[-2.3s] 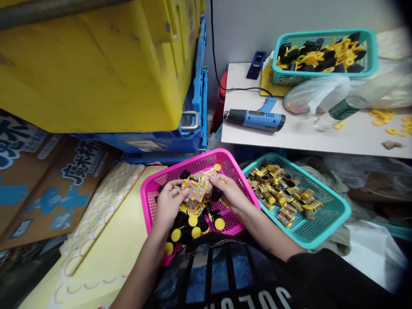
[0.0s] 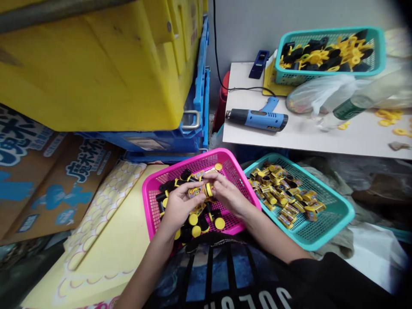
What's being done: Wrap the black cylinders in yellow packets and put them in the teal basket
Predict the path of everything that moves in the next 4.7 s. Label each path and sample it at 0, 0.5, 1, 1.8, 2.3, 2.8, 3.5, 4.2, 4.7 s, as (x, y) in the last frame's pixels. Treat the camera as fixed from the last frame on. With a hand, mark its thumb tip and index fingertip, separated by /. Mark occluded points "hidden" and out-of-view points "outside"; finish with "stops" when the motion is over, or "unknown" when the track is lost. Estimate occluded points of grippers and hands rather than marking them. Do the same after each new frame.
black cylinder with yellow cap: (207, 190) (205, 194) (274, 173) hidden hidden hidden hidden hidden hidden
yellow printed packet: (196, 191) (198, 195) (268, 174) hidden hidden hidden hidden hidden hidden
black cylinder with yellow cap: hidden hidden hidden (228, 164) (241, 173) (236, 182) (229, 181) (222, 185) (214, 182)
yellow printed packet: hidden hidden hidden hidden (212, 174) (209, 180) (210, 179) (207, 183) (202, 186)
left hand: (206, 194)/(203, 184) (208, 199)/(204, 189) (195, 175)/(195, 163) (202, 177)/(204, 179) (212, 180)/(210, 178) (202, 179)/(203, 180) (207, 182)/(195, 163) (205, 186)/(198, 182) (197, 186)/(199, 181)
right hand: (211, 187)/(203, 181) (210, 192)/(201, 189) (263, 175)/(267, 165) (222, 167)/(221, 160) (242, 172)/(234, 166) (232, 174)/(227, 175) (219, 174)/(220, 183) (218, 175)/(214, 179) (219, 181)/(216, 174)

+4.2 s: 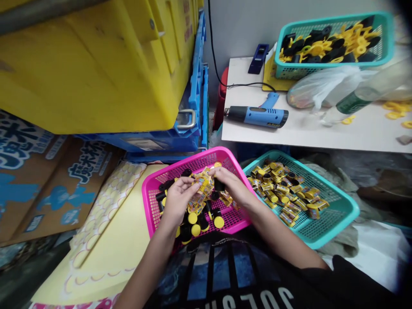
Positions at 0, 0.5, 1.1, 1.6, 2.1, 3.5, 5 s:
black cylinder with yellow cap: (219, 184) (211, 181) (205, 187) (206, 190) (258, 175) hidden hidden
yellow printed packet: (204, 182) (199, 185) (195, 189) (197, 191) (254, 176) hidden hidden
left hand: (202, 185)/(196, 182) (194, 185)/(196, 180) (206, 190)/(203, 180) (208, 193)/(202, 182) (195, 177)/(195, 173) (192, 182)/(193, 182) (182, 179)/(183, 175)
right hand: (214, 174)/(212, 178) (216, 180)/(213, 173) (208, 187)/(205, 181) (212, 183)/(199, 180) (247, 178)/(247, 168) (213, 180)/(215, 181) (217, 196)/(210, 196)

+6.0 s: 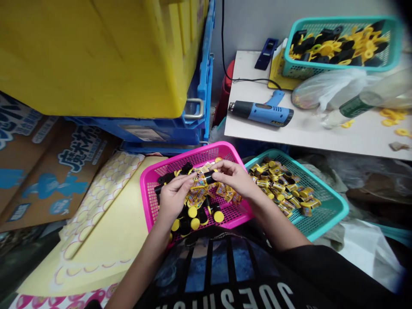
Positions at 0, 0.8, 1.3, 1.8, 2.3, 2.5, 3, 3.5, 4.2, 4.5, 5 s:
black cylinder with yellow cap: (210, 177) (205, 186) (205, 186) hidden hidden hidden hidden hidden hidden hidden hidden
yellow printed packet: (199, 179) (196, 189) (197, 184) hidden hidden hidden hidden hidden hidden hidden hidden
yellow printed packet: hidden hidden hidden hidden hidden hidden (210, 180) (207, 179) (189, 177) (188, 177) (201, 177)
left hand: (193, 179)/(195, 174) (208, 191)/(205, 182) (201, 187)/(196, 171) (197, 181)/(199, 172) (191, 179)/(194, 175) (195, 177)/(197, 173) (208, 182)/(202, 171) (208, 180)/(199, 165) (185, 177)/(185, 173) (186, 179)/(186, 174) (198, 179)/(198, 175)
right hand: (210, 177)/(211, 173) (208, 181)/(200, 183) (203, 203)/(201, 179) (276, 187)/(277, 176) (216, 177)/(217, 176) (214, 178)/(215, 174) (216, 184)/(215, 188) (215, 170)/(217, 183) (216, 199)/(207, 181) (210, 188)/(214, 181) (231, 165)/(219, 174)

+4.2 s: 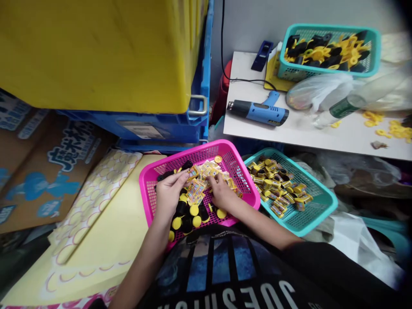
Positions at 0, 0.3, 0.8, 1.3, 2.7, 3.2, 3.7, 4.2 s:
black cylinder with yellow cap: hidden (221, 178) (221, 169) (221, 175) (216, 186) (221, 189) hidden hidden
yellow printed packet: (192, 173) (191, 174) (204, 174) (212, 177) (208, 187) (212, 191) hidden hidden
left hand: (188, 174)/(187, 170) (190, 175)/(188, 171) (201, 176)/(200, 172) (216, 181)/(212, 172) (220, 191)/(214, 179) (222, 195)/(221, 183) (205, 176)/(204, 170) (199, 180)/(202, 176)
right hand: (217, 197)/(207, 178) (212, 185)/(216, 178) (235, 160)/(222, 170) (229, 177)/(216, 172) (223, 178)/(206, 175) (225, 185)/(211, 179) (268, 177)/(264, 170) (215, 212)/(209, 202)

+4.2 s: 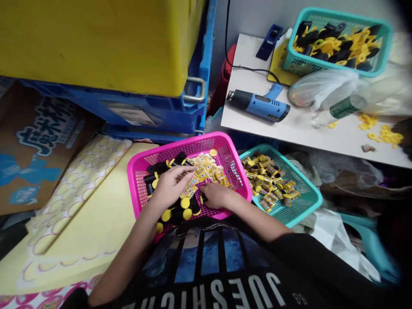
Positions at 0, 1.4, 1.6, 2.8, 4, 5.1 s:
black cylinder with yellow cap: (204, 198) (244, 165) (238, 173) (226, 164) (217, 180) hidden
yellow printed packet: hidden (205, 175) (217, 181) (207, 167) (207, 180) hidden
left hand: (192, 173)/(196, 169) (209, 176)/(209, 174) (213, 165)/(211, 158) (203, 167)/(200, 161) (219, 187)/(214, 173) (205, 174)/(203, 176)
right hand: (206, 206)/(201, 195) (234, 161)/(233, 169) (225, 175)/(227, 179) (232, 167)/(228, 157) (224, 169)/(207, 170) (212, 166)/(208, 167)

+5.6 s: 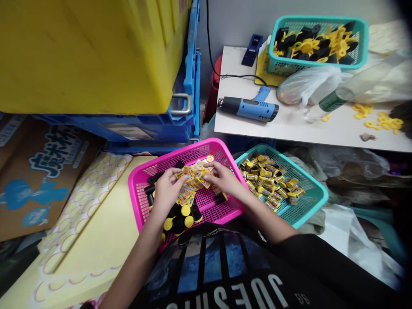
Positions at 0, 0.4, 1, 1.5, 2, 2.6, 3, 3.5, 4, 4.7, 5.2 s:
black cylinder with yellow cap: (220, 198) (218, 199) (203, 174) (202, 175) (201, 177) (200, 176) (199, 180) (203, 188) (195, 183) hidden hidden
yellow printed packet: (189, 174) (188, 177) (189, 177) (189, 176) (192, 177) (191, 174) (186, 182) (193, 190) (187, 183) hidden hidden
left hand: (191, 176)/(183, 172) (186, 176)/(183, 172) (185, 180)/(187, 172) (183, 180)/(185, 168) (187, 182)/(190, 169) (185, 180)/(188, 166) (192, 188)/(195, 175) (209, 199)/(203, 182) (186, 185)/(191, 174) (185, 183)/(187, 177) (192, 199)/(195, 200)
right hand: (203, 178)/(203, 168) (225, 200)/(220, 197) (210, 175)/(209, 167) (207, 171)/(207, 173) (205, 172)/(205, 175) (209, 173)/(205, 177) (200, 188)/(201, 174) (214, 183)/(189, 179) (212, 180)/(194, 173) (211, 175)/(210, 174) (202, 180)/(206, 179)

